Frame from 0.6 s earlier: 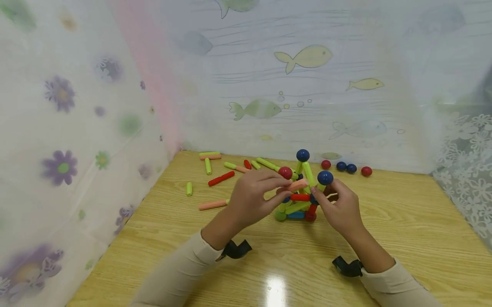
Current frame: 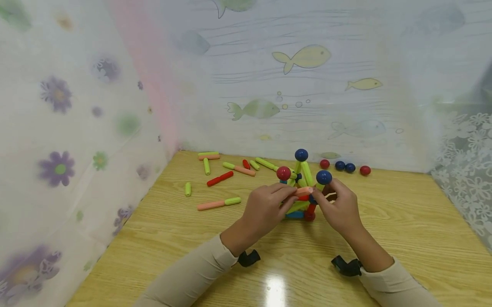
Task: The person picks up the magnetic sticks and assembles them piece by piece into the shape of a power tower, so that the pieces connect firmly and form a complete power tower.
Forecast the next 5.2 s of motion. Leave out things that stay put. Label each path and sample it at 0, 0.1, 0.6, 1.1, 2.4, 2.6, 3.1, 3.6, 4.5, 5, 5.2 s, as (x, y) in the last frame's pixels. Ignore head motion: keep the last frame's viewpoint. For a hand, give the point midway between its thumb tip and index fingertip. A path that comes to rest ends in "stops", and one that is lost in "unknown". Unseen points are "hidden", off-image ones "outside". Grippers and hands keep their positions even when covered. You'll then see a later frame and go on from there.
magnetic stick-and-ball tower: (301, 193) (300, 193) (299, 192) (299, 192) (297, 192) (298, 191) (298, 192) (299, 194) (299, 193) (296, 191) (291, 189)
long orange magnetic stick: (301, 192) (302, 191) (303, 187) (302, 187) (301, 188) (301, 188) (301, 188) (301, 188) (301, 188) (297, 187) (288, 183)
short lime green magnetic stick: (232, 201) (232, 201) (232, 201) (232, 201) (235, 194) (239, 188) (282, 162) (304, 173) (302, 176) (299, 174) (290, 170)
left hand: (296, 196) (297, 195) (298, 191) (291, 188) (233, 196) (238, 189) (280, 164) (302, 174) (301, 172) (281, 198) (285, 197)
right hand: (312, 189) (312, 189) (310, 189) (310, 190) (309, 189) (309, 189) (309, 189) (309, 189) (309, 189) (306, 193) (300, 198)

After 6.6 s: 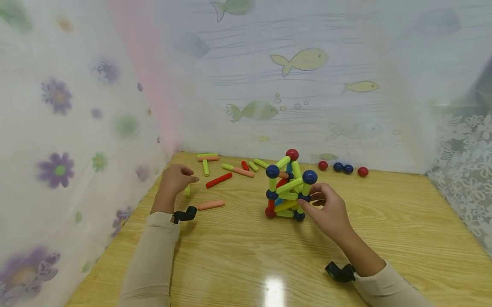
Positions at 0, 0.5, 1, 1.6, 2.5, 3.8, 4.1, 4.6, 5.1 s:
long orange magnetic stick: (284, 176) (284, 176) (284, 176) (284, 176) hidden hidden hidden hidden (303, 171)
short lime green magnetic stick: (283, 162) (283, 162) (283, 162) (283, 162) (283, 162) (283, 162) (288, 160) (301, 159) (308, 160)
short lime green magnetic stick: (187, 190) (187, 190) (209, 164) (282, 162) (293, 174) (292, 174) (291, 172) (287, 164) (291, 160)
left hand: (195, 175) (188, 188) (210, 164) (282, 162) (295, 177) (276, 177) (276, 182) (285, 187) (280, 185)

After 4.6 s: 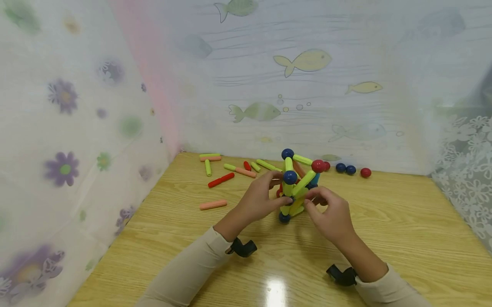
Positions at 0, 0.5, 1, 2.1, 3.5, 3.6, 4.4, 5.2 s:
short lime green magnetic stick: (230, 167) (230, 167) hidden (235, 159) (296, 173) stops
left hand: (287, 187) (281, 185) (236, 165) (236, 159) (299, 176) (299, 176) (287, 171) (229, 183)

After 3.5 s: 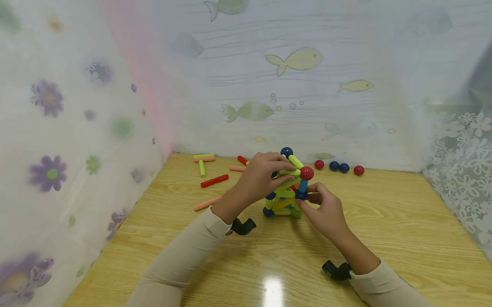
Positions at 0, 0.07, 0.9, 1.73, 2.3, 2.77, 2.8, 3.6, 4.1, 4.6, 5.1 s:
short red magnetic stick: (208, 183) (208, 183) (208, 183) (208, 183) (209, 182) (209, 182) (209, 182) (210, 182) (209, 182) (231, 158) (275, 156)
left hand: (293, 175) (293, 175) (281, 171) (223, 183) (216, 194) (207, 185) (207, 184) (208, 184) (208, 182) (231, 160) (273, 158)

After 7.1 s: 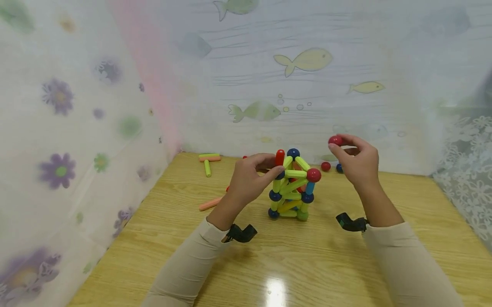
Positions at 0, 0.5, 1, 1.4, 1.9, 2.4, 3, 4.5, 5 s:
magnetic stick-and-ball tower: (292, 187) (292, 187) (292, 186) (292, 186) (291, 186) (285, 186) (287, 191) (281, 189) (280, 188)
short lime green magnetic stick: (303, 164) (303, 164) (303, 164) (303, 164) (303, 164) (300, 169) hidden (294, 172) (293, 172)
short red magnetic stick: (280, 159) (279, 158) (279, 160) (279, 160) (279, 160) (273, 156) (269, 154) (264, 152) (264, 152)
short red magnetic stick: (228, 189) (228, 189) (228, 189) (228, 189) (233, 181) (266, 150) (297, 172) (288, 171) (287, 171)
red magnetic ball: (335, 142) (285, 145) (281, 144) (281, 144) (281, 144) (273, 141) (269, 140) (265, 137) (265, 137)
blue magnetic ball: (352, 170) (352, 170) (352, 170) (352, 170) (352, 170) (352, 170) (352, 170) (349, 172) (329, 152)
left hand: (280, 164) (281, 164) (279, 165) (243, 170) (233, 181) (266, 153) (297, 176) (288, 178) (288, 178)
right hand: (331, 141) (285, 144) (299, 156) (307, 175) (301, 187) (294, 198) (290, 203) (343, 173) (324, 150)

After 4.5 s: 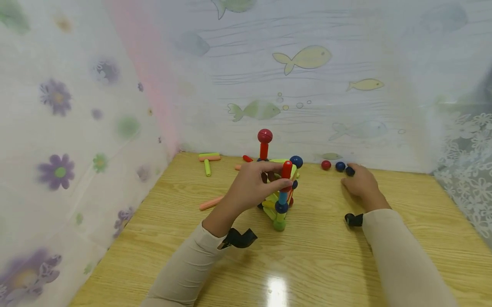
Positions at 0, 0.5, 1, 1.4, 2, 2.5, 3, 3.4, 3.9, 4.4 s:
magnetic stick-and-ball tower: (281, 188) (280, 187) (281, 187) (281, 187) (261, 182) (262, 182) (271, 183) stops
long orange magnetic stick: (291, 194) (290, 193) (290, 194) (290, 194) (266, 182) (268, 183) (275, 185) stops
short lime green magnetic stick: (294, 171) (293, 171) (293, 171) (293, 172) (267, 167) (270, 169) (276, 173) stops
short red magnetic stick: (264, 151) (264, 151) (264, 151) (264, 150) (243, 144) (246, 145) (259, 143) (262, 143) stops
short red magnetic stick: (287, 170) (286, 170) (285, 172) (286, 173) (257, 167) (260, 169) stops
red magnetic ball: (264, 136) (265, 136) (265, 136) (265, 136) (243, 130) (247, 130) (260, 130) (264, 131) stops
blue magnetic ball: (350, 171) (329, 150) (287, 155) (287, 157) (258, 151) (263, 154) stops
short lime green magnetic stick: hidden hidden hidden hidden (293, 172) (307, 159) (296, 152) stops
left hand: (288, 177) (288, 177) (288, 180) (287, 181) (260, 176) (262, 176) stops
right hand: (343, 172) (324, 148) (285, 155) (307, 146) (295, 172) (303, 157) (296, 146) (294, 151) (315, 148) (336, 169)

